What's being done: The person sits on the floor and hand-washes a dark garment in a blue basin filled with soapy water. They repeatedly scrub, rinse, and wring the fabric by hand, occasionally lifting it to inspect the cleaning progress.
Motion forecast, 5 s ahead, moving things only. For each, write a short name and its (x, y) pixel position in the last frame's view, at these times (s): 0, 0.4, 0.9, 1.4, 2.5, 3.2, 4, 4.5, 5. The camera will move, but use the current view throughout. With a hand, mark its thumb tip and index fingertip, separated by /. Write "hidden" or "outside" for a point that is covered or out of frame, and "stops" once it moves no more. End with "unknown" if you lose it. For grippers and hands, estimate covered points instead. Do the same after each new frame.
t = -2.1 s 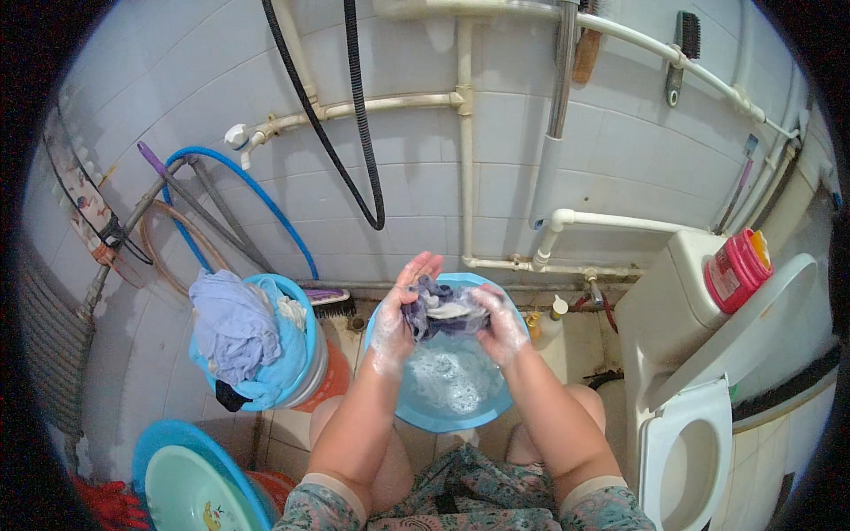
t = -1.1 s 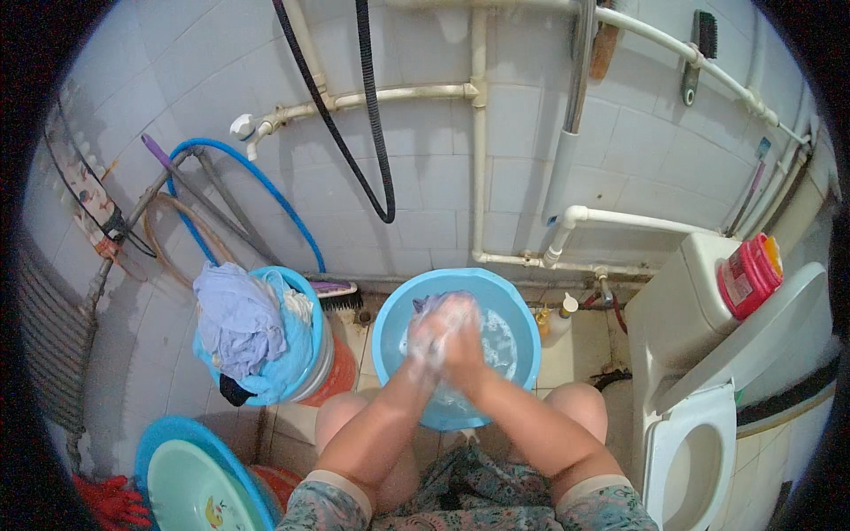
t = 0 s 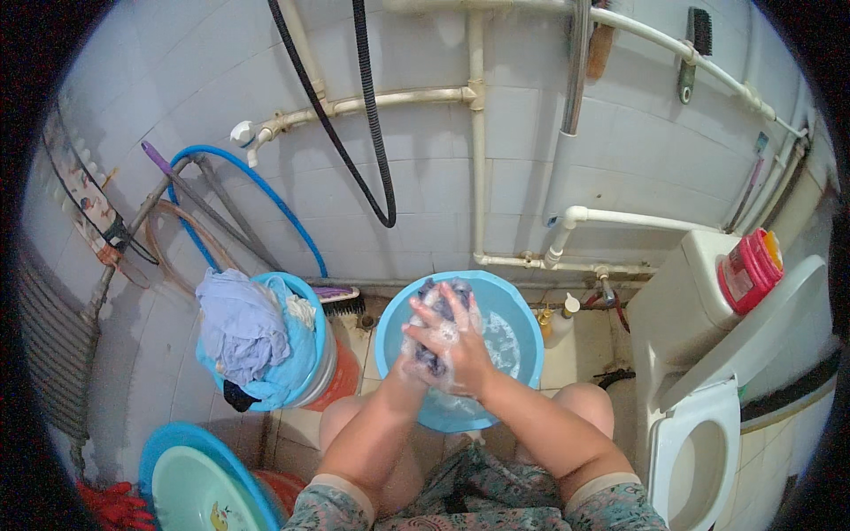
purple underwear with cream lining: (438, 319) (473, 326) (459, 317) (456, 322) (445, 300) (472, 324) (422, 305) (459, 306) (477, 329)
left hand: (415, 305)/(447, 289) (458, 298)/(473, 294) (426, 276)/(461, 279) (444, 291)/(449, 288) (355, 271)/(372, 268) (466, 325)/(450, 265) (374, 266)/(400, 252) (392, 284)/(405, 268) (454, 314)/(469, 316)
right hand: (438, 331)/(443, 316) (482, 282)/(479, 288) (478, 283)/(470, 276) (450, 317)/(451, 307) (543, 265)/(527, 272) (485, 318)/(476, 280) (477, 326)/(480, 312) (524, 273)/(519, 268) (514, 276)/(511, 272)

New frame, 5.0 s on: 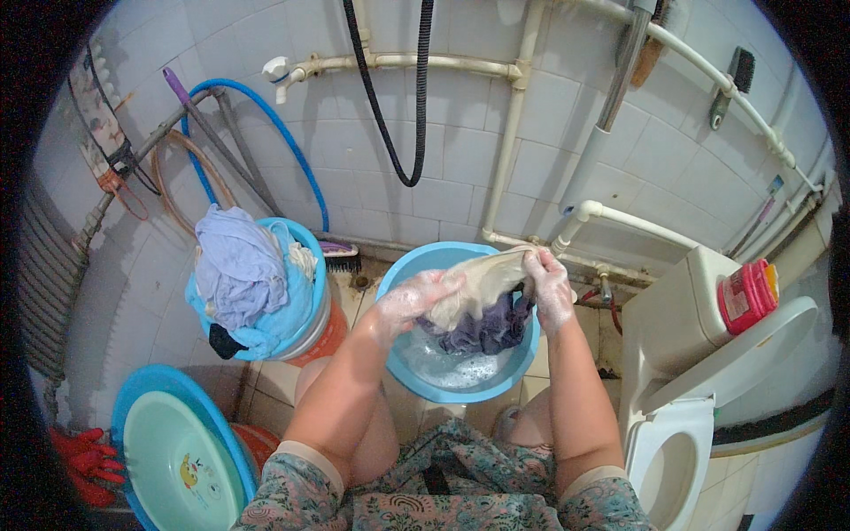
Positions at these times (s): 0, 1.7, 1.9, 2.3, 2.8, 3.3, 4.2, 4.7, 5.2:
purple underwear with cream lining: (482, 301) (460, 298) (475, 308) (490, 310) (485, 296) (443, 290) (469, 290) (493, 293) (465, 291)
left hand: (463, 282)/(476, 287) (407, 251)/(409, 237) (440, 304)/(441, 277) (462, 320)/(472, 303) (432, 250)/(454, 256) (403, 234)/(443, 238) (417, 277)/(421, 270) (469, 282)/(485, 294) (449, 248)/(463, 234)
right hand: (525, 255)/(521, 251) (524, 301)/(528, 281) (552, 263)/(542, 260) (543, 253)/(522, 251) (532, 268)/(518, 269) (493, 308)/(490, 302) (548, 260)/(536, 235) (530, 281)/(510, 236) (501, 273)/(491, 252)

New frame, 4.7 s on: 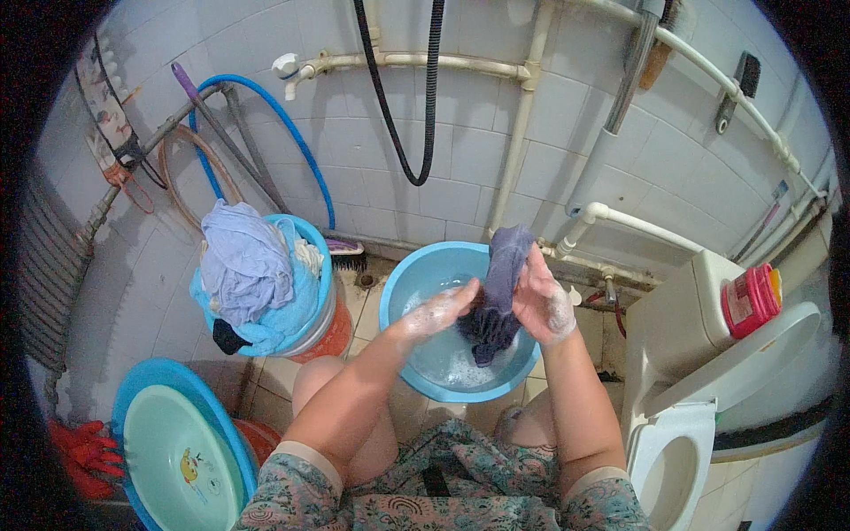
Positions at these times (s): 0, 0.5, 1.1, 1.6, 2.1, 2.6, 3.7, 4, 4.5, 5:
purple underwear with cream lining: (499, 292) (472, 290) (466, 281) (477, 319) (479, 293) (453, 291) (461, 277) (460, 275) (466, 332) (456, 338)
left hand: (475, 281)/(491, 293) (456, 247)/(471, 233) (437, 240)/(432, 223) (487, 279)/(487, 282) (451, 250)/(470, 257) (432, 237)/(452, 245) (365, 232)/(365, 217) (358, 243)/(363, 221) (431, 332)/(436, 316) (435, 361)/(444, 333)
right hand: (536, 281)/(518, 236) (508, 273)/(498, 251) (511, 270)/(499, 256) (495, 261)/(498, 256) (523, 270)/(524, 262) (466, 326)/(463, 305) (560, 282)/(565, 274) (573, 282)/(574, 272) (493, 347)/(499, 323) (474, 351)/(477, 334)

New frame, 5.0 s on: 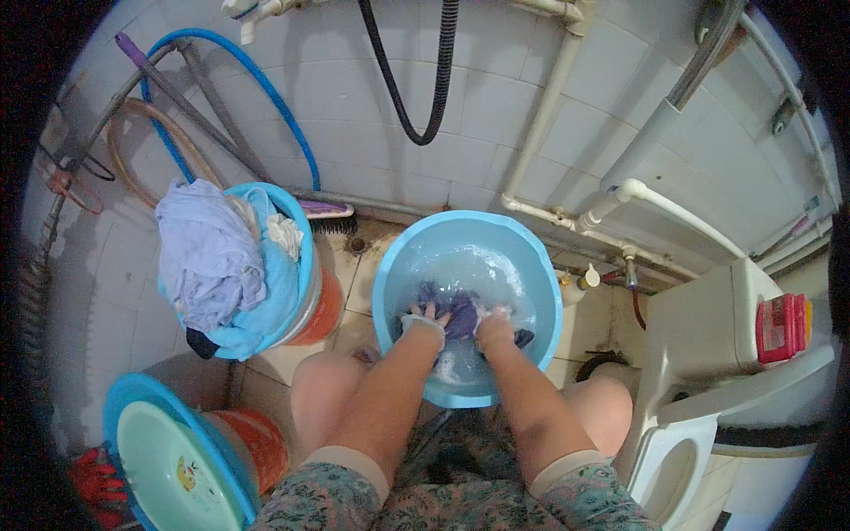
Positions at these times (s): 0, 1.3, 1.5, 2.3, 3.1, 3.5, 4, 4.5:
purple underwear with cream lining: (460, 316) (480, 276) (482, 280) (499, 281) (477, 289) (487, 284) (501, 242) (495, 258)
left hand: (437, 344)/(446, 310) (445, 241)/(470, 255) (467, 246)/(484, 257) (465, 233)/(493, 248) (475, 246)/(486, 248) (469, 220)/(501, 244) (445, 218)/(507, 227) (472, 226)/(493, 226)
right hand: (479, 330)/(482, 309) (490, 263)/(487, 265) (451, 294)/(461, 304) (537, 240)/(516, 235) (500, 241)/(502, 260) (531, 233)/(491, 238) (532, 233)/(543, 226) (485, 263)/(493, 233)

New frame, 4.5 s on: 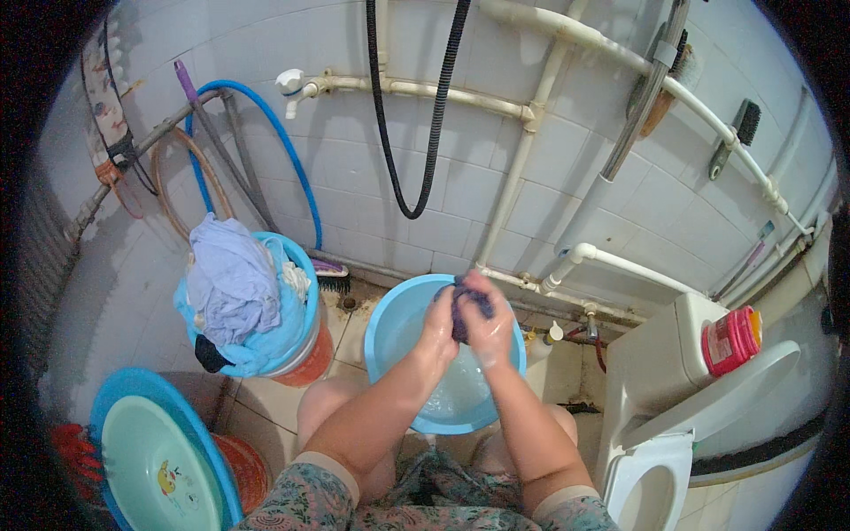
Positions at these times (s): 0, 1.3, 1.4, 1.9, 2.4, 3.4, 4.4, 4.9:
purple underwear with cream lining: (465, 307) (471, 309) (469, 307) (453, 326) (450, 318) (452, 324) (475, 333) (468, 329)
left hand: (448, 283)/(465, 283) (437, 286)/(450, 291) (440, 276)/(459, 291) (442, 304)/(460, 305) (441, 296)/(442, 295) (451, 303)/(461, 303) (453, 297)/(459, 301) (446, 285)/(455, 292)
right hand: (456, 308)/(463, 286) (487, 299)/(494, 297) (476, 306)/(488, 292) (451, 314)/(455, 309) (459, 306)/(463, 312) (475, 298)/(482, 298) (480, 296)/(484, 302) (485, 298)/(486, 289)

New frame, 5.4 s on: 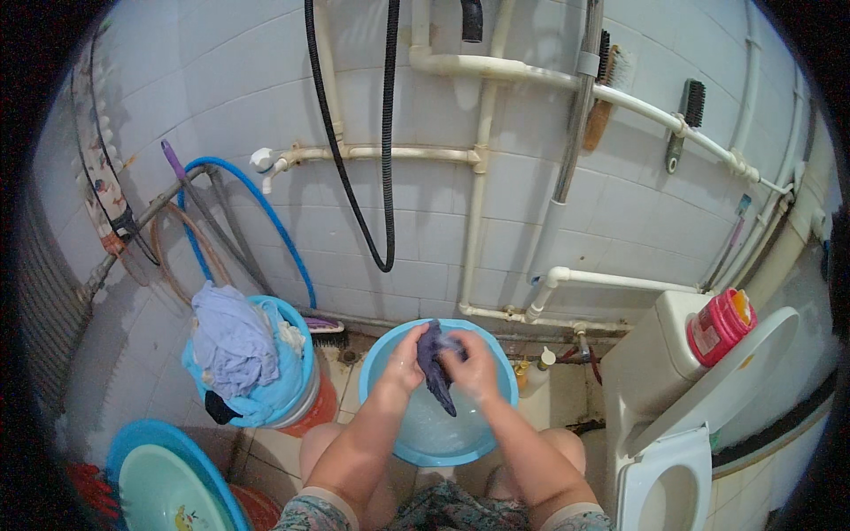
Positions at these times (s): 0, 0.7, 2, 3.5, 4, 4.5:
purple underwear with cream lining: (437, 361) (452, 390) (439, 378) (451, 353) (431, 352) (442, 364)
left hand: (423, 325)/(435, 323) (434, 343)/(447, 348) (433, 341)/(444, 348) (425, 316)/(433, 318) (422, 336)/(434, 340) (428, 321)/(448, 331)
right hand: (442, 355)/(449, 341) (444, 339)/(454, 353) (438, 343)/(447, 358) (467, 333)/(471, 314) (435, 346)/(445, 352) (455, 341)/(453, 339)

